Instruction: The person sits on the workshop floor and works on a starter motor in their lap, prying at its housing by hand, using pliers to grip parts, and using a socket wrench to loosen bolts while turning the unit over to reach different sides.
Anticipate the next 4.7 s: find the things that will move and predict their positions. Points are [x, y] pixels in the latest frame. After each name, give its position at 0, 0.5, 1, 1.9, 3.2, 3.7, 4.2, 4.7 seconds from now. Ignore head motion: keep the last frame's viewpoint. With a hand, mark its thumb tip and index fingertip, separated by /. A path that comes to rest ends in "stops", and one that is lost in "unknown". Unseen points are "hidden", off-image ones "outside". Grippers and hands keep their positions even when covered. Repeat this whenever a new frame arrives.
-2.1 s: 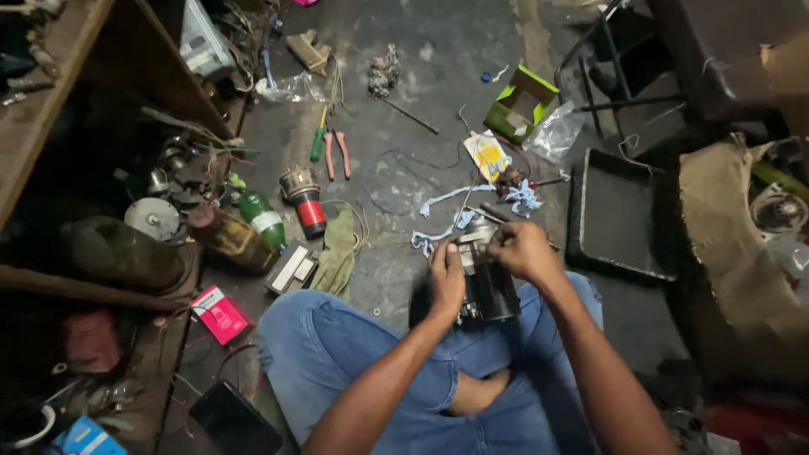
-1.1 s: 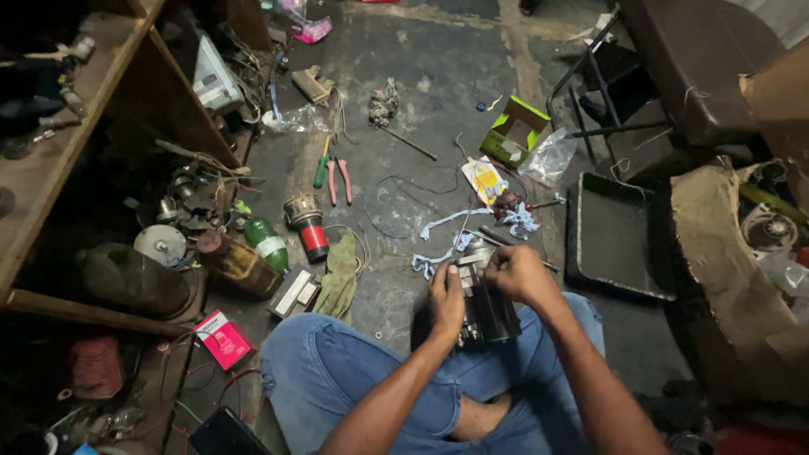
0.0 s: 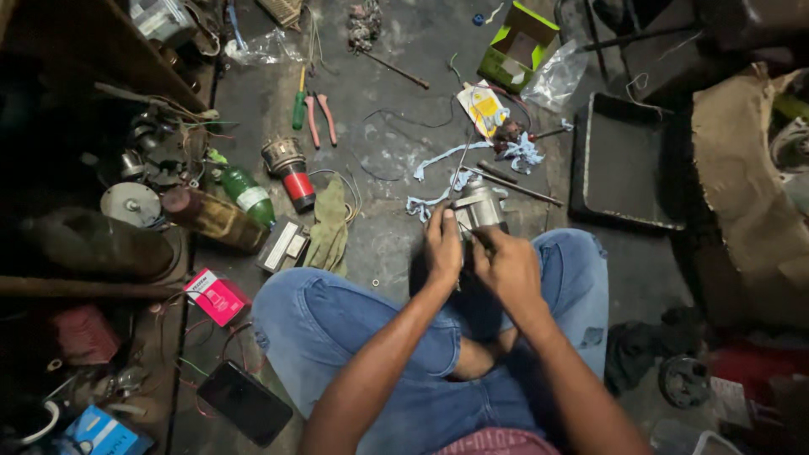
black and silver starter motor: [480, 238] [486, 272] [484, 283] [498, 260] [507, 254] [498, 317] [485, 352] [478, 373]
left hand: [446, 212]/[445, 202] [455, 247]/[460, 237] [455, 261]/[457, 249] [470, 240]/[471, 229] [483, 232]/[485, 225] [470, 292]/[473, 282] [458, 326]/[460, 312] [450, 344]/[450, 328]
right hand: [474, 241]/[477, 231] [487, 273]/[488, 265] [485, 289]/[488, 281] [502, 262]/[504, 255] [514, 256]/[518, 251] [507, 322]/[508, 314] [490, 362]/[495, 354] [479, 385]/[480, 374]

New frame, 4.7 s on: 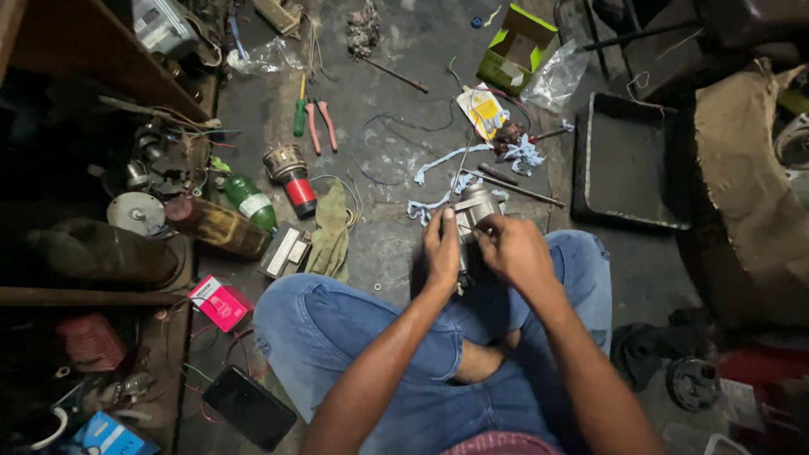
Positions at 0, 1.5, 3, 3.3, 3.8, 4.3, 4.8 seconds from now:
black and silver starter motor: [478, 236] [467, 263] [474, 269] [476, 266] [478, 267] [500, 253] [511, 225]
left hand: [447, 213]/[448, 205] [433, 238]/[440, 229] [444, 245]/[449, 235] [446, 242]/[453, 233] [450, 243]/[457, 235] [473, 225]/[471, 217] [488, 200]/[484, 194]
right hand: [477, 236]/[479, 227] [463, 263]/[469, 257] [472, 271]/[474, 262] [477, 271]/[478, 263] [482, 267]/[486, 258] [499, 255]/[502, 241] [511, 221]/[511, 212]

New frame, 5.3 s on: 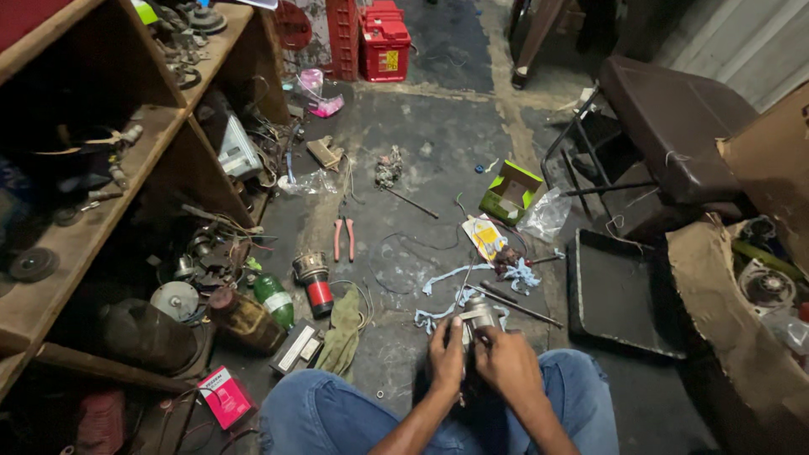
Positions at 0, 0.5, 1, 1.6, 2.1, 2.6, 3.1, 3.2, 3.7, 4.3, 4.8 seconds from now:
black and silver starter motor: [480, 346] [479, 333] [481, 329] [476, 312] [475, 309] [470, 305] [464, 304] [464, 302] [463, 300] [461, 310] [456, 332]
left hand: [456, 320]/[458, 314] [457, 307]/[454, 303] [458, 303]/[456, 300] [457, 284]/[457, 281] [454, 285]/[455, 284] [450, 284]/[448, 281] [445, 281]/[443, 279] [445, 281]/[442, 279] [444, 278]/[444, 275] [436, 287]/[442, 285] [428, 313]/[432, 307]
right hand: [478, 343]/[479, 333] [477, 330]/[483, 322] [480, 336]/[482, 319] [473, 320]/[479, 300] [475, 312]/[478, 298] [470, 310]/[473, 297] [465, 300]/[469, 288] [465, 304]/[466, 295] [461, 300]/[465, 294] [450, 316]/[453, 308] [448, 349]/[453, 344]

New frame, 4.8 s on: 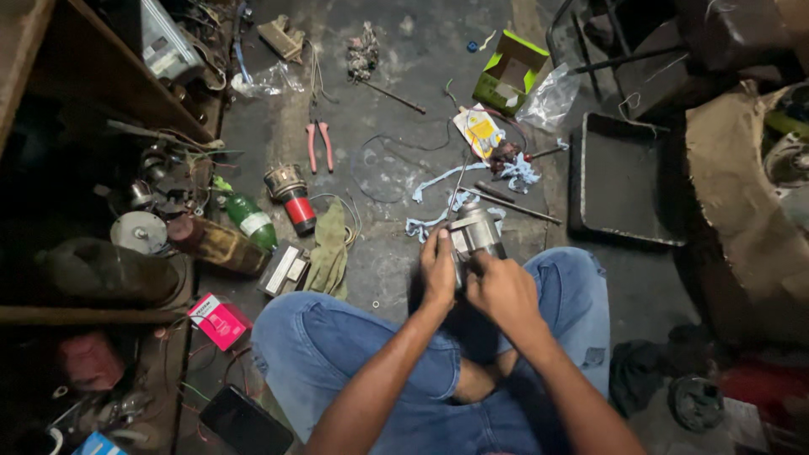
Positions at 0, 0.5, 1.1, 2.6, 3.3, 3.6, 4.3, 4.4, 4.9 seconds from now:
black and silver starter motor: [477, 253] [470, 275] [466, 284] [458, 302] [452, 304] stops
left hand: [443, 233]/[446, 225] [437, 255]/[441, 246] [433, 261]/[438, 251] [426, 277]/[432, 266] [423, 280]/[429, 269] stops
right hand: [471, 275]/[476, 269] [467, 293]/[468, 284] [457, 298]/[461, 287] [451, 322]/[452, 313] [450, 314]/[456, 310] [448, 322]/[452, 314] [449, 323]/[454, 315] [455, 321]/[456, 309] [450, 318]/[452, 308]

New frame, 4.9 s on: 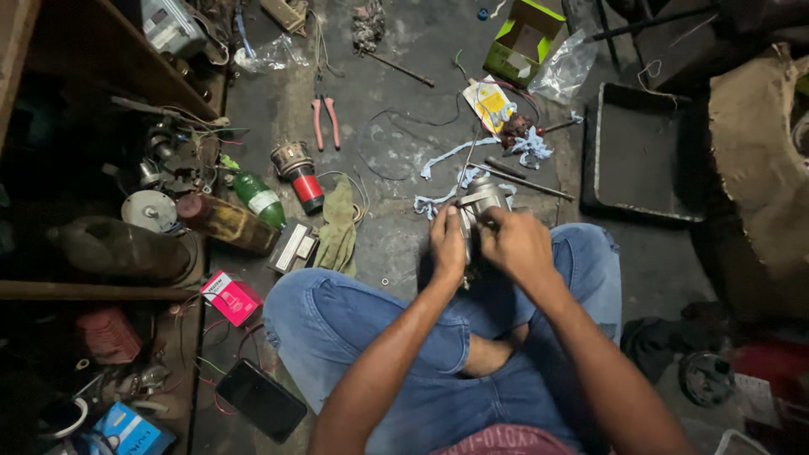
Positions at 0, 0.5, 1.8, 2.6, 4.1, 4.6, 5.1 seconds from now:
black and silver starter motor: [482, 229] [486, 227] [489, 224] [494, 224] [496, 227] [500, 223] [505, 215]
left hand: [451, 209]/[457, 199] [456, 207]/[461, 198] [458, 203]/[463, 195] [462, 203]/[467, 194] [462, 205]/[466, 197] [467, 201]/[475, 195] [478, 188]/[478, 183]
right hand: [481, 232]/[482, 223] [488, 231]/[489, 221] [494, 236]/[490, 225] [498, 237]/[499, 226] [500, 240]/[502, 229] [507, 228]/[509, 219] [514, 218]/[517, 208]

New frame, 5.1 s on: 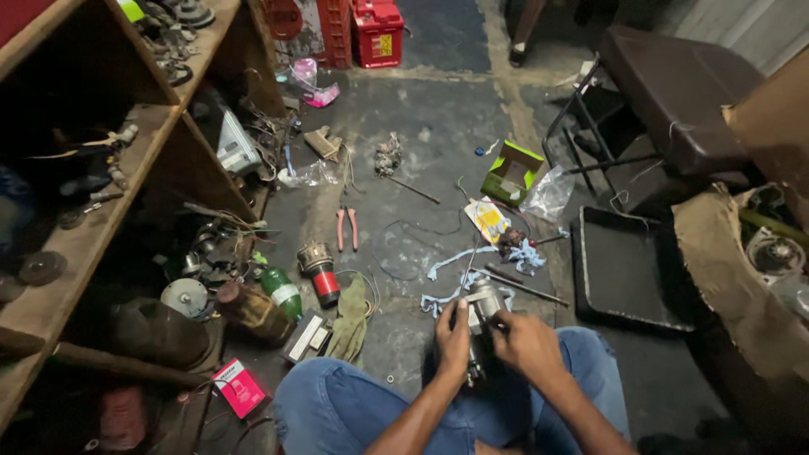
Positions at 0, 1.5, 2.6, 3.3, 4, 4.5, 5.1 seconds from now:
black and silver starter motor: [487, 330] [479, 317] [483, 310] [483, 306] [481, 307] [478, 306] [475, 305]
left hand: [462, 303]/[463, 298] [454, 286]/[455, 284] [453, 287]/[454, 285] [453, 284]/[456, 284] [450, 285]/[454, 283] stops
right hand: [494, 333]/[497, 324] [481, 331]/[480, 323] [480, 328]/[481, 318] [482, 338]/[479, 317] [478, 334]/[476, 318] [474, 335]/[473, 320] [470, 327]/[471, 314]

